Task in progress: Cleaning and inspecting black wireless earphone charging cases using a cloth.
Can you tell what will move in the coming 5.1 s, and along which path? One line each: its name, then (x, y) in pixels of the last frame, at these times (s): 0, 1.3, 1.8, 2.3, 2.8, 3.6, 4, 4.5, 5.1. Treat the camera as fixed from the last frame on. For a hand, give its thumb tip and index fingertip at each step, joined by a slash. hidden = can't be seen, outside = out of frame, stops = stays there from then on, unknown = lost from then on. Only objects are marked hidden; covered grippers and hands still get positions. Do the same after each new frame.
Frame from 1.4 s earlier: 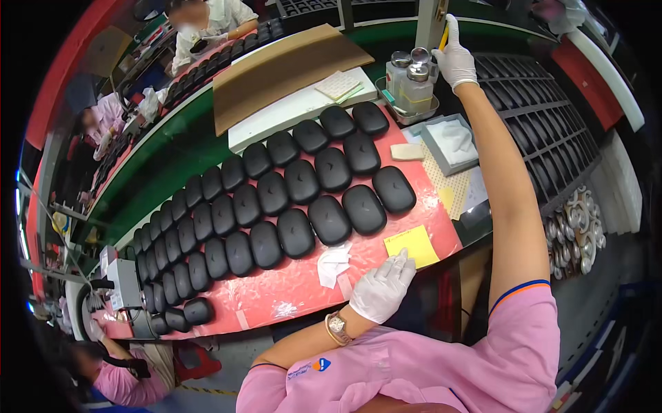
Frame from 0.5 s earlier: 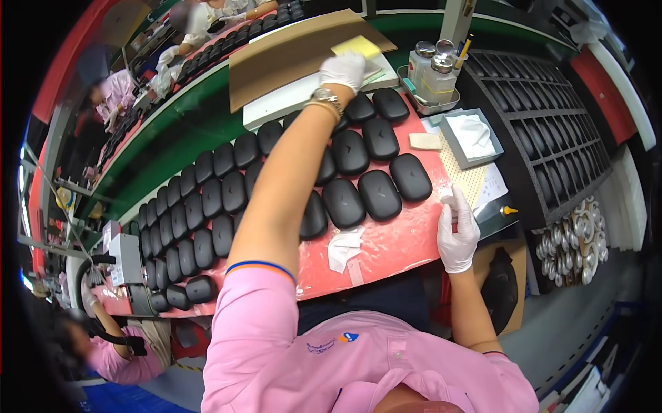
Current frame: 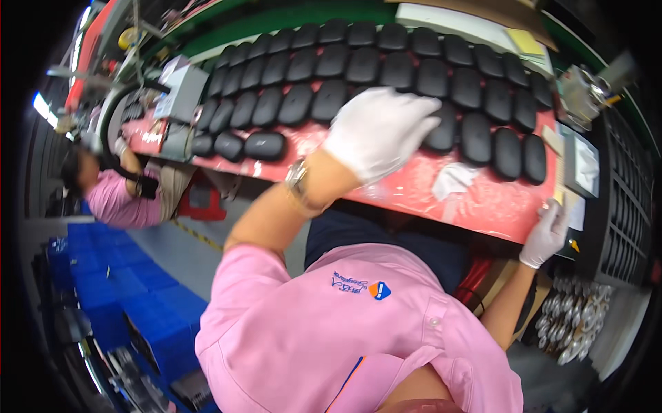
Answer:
black earphone charging case: (266, 146) (443, 221) (392, 211) (394, 210) (399, 215) (290, 215) (199, 191) (190, 181) (249, 201)
left hand: (425, 125)/(428, 108) (374, 253)/(359, 166) (390, 257)/(396, 181) (378, 241)/(397, 186) (361, 161)/(425, 192) (238, 187)/(313, 185) (205, 188)/(186, 191) (170, 182)/(183, 176) (209, 185)/(271, 163)
right hand: (551, 205)/(561, 194) (428, 245)/(470, 203) (386, 245)/(411, 201) (429, 220)/(444, 185) (438, 199)/(442, 181) (408, 174)/(414, 173) (422, 186)/(415, 176) (447, 173)/(444, 159) (451, 199)/(455, 183)

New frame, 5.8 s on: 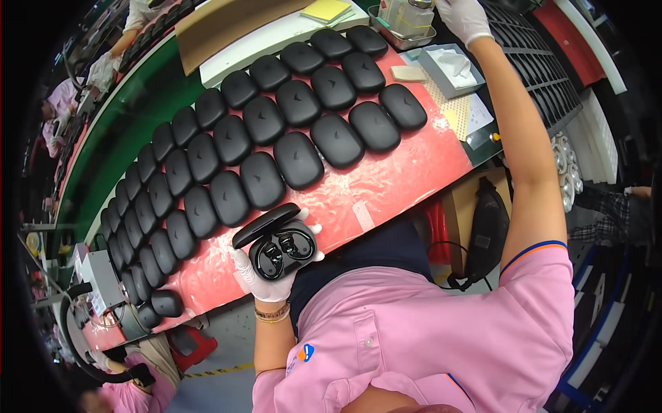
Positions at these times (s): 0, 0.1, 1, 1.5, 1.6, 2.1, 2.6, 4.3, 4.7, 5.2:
white cleaning cloth: hidden hidden (311, 212) (316, 217) (321, 230) (312, 238) (321, 235) (302, 210) (311, 227) (320, 197)
black earphone charging case: (279, 246) (276, 244) (289, 233) (288, 234) (290, 234) (290, 240) (284, 247) (305, 249) (308, 242) (302, 250)
left hand: (223, 249)/(283, 208) (223, 250)/(279, 209) (238, 232)/(287, 202) (231, 238)/(284, 200) (227, 243)/(285, 200) (231, 255)/(286, 202) (231, 252)/(281, 218) (279, 244)/(291, 214) (277, 235)/(318, 234) (288, 246)/(332, 243)
right hand: outside (420, 0)/outside (338, 208)/(305, 211) (346, 221)/(308, 219) (348, 232)/(311, 232) (339, 243)/(302, 243) (341, 243)/(312, 236) (325, 233)/(290, 227) (337, 242)/(302, 236) (342, 215)/(311, 204)

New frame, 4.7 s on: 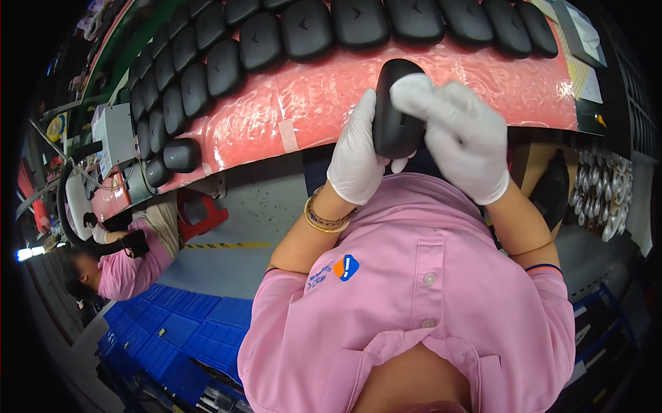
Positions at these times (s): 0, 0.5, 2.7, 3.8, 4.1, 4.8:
white cleaning cloth: (408, 93) (425, 67) (450, 63) stops
black earphone charging case: (398, 108) (383, 117) hidden hidden hidden hidden
black earphone charging case: (182, 155) (182, 155) (182, 155) (392, 126) (390, 130) (314, 211)
left hand: (362, 85)/(412, 104) (367, 107)/(425, 122) (189, 137)/(168, 181) (387, 154)/(397, 102) (381, 175)/(366, 96) (240, 198)/(343, 150)
right hand: (434, 123)/(400, 93) (448, 96)/(422, 64) unknown

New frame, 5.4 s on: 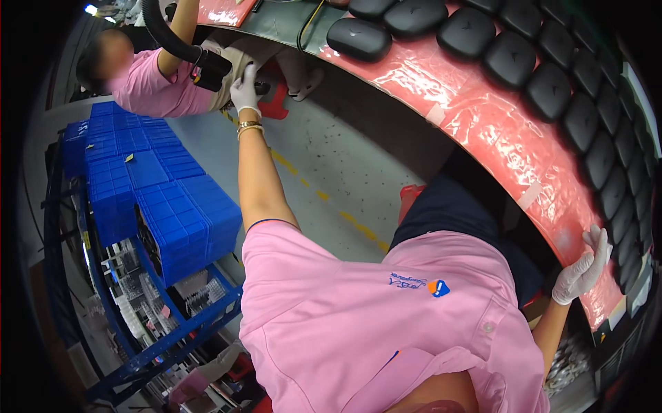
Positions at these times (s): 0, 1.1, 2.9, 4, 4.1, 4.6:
black earphone charging case: (254, 87) (529, 223) (260, 96) (521, 232) (552, 225) (564, 211)
left hand: (251, 69)/(242, 74) (528, 162)/(561, 221) (246, 81)/(273, 72) (507, 151)/(560, 220) (553, 161)/(580, 220) (564, 166)/(584, 205)
right hand: (590, 254)/(601, 229) (600, 270)/(609, 265) unknown

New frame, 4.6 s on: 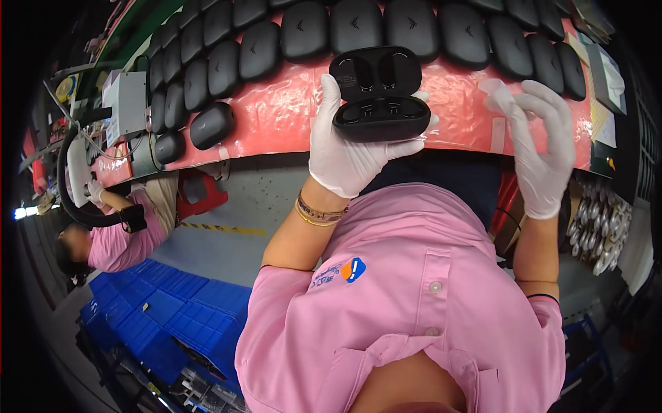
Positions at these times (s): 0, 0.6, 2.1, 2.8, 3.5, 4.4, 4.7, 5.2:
white cleaning cloth: (496, 96) (472, 107) hidden (438, 127) (418, 132) (419, 125) (450, 132) (491, 126)
black earphone charging case: (380, 101) (369, 120) (410, 101) (409, 107) (422, 110) (406, 107) (411, 111) (436, 133)
left hand: (319, 78)/(397, 73) (311, 83)/(396, 84) (336, 72)/(408, 65) (332, 82)/(411, 72) (343, 99)/(418, 78) (324, 84)/(408, 74) (344, 80)/(424, 80) (341, 91)/(441, 99)
right hand: (509, 108)/(517, 100) (500, 111)/(503, 88) (577, 56)/(561, 35) (465, 145)/(435, 117) (443, 163)/(420, 128) (440, 151)/(422, 125) (458, 152)/(450, 124) (494, 137)/(484, 111)

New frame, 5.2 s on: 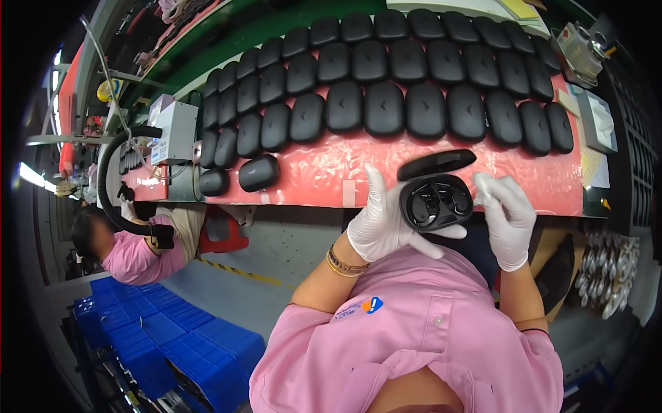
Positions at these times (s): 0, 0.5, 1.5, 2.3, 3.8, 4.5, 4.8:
white cleaning cloth: (482, 186) (414, 210) (467, 151) (464, 160) stops
black earphone charging case: (435, 195) (421, 174) (431, 184) (587, 220) (574, 214) (588, 166) (572, 196)
black earphone charging case: hidden hidden hidden outside hidden (336, 220) (298, 207)
black earphone charging case: hidden hidden hidden (227, 24) (264, 15) (326, 168) (297, 166)
left hand: (364, 162)/(441, 168) (393, 161)/(419, 145) (436, 210)/(390, 146) outside outside/(248, 12) (333, 245)/(331, 202) (300, 227)/(295, 193)
right hand: (485, 195)/(475, 175) (439, 215)/(411, 200) (492, 167)/(481, 138) (571, 197)/(567, 224) (580, 209)/(565, 190) (604, 190)/(578, 140) (592, 225)/(576, 157)

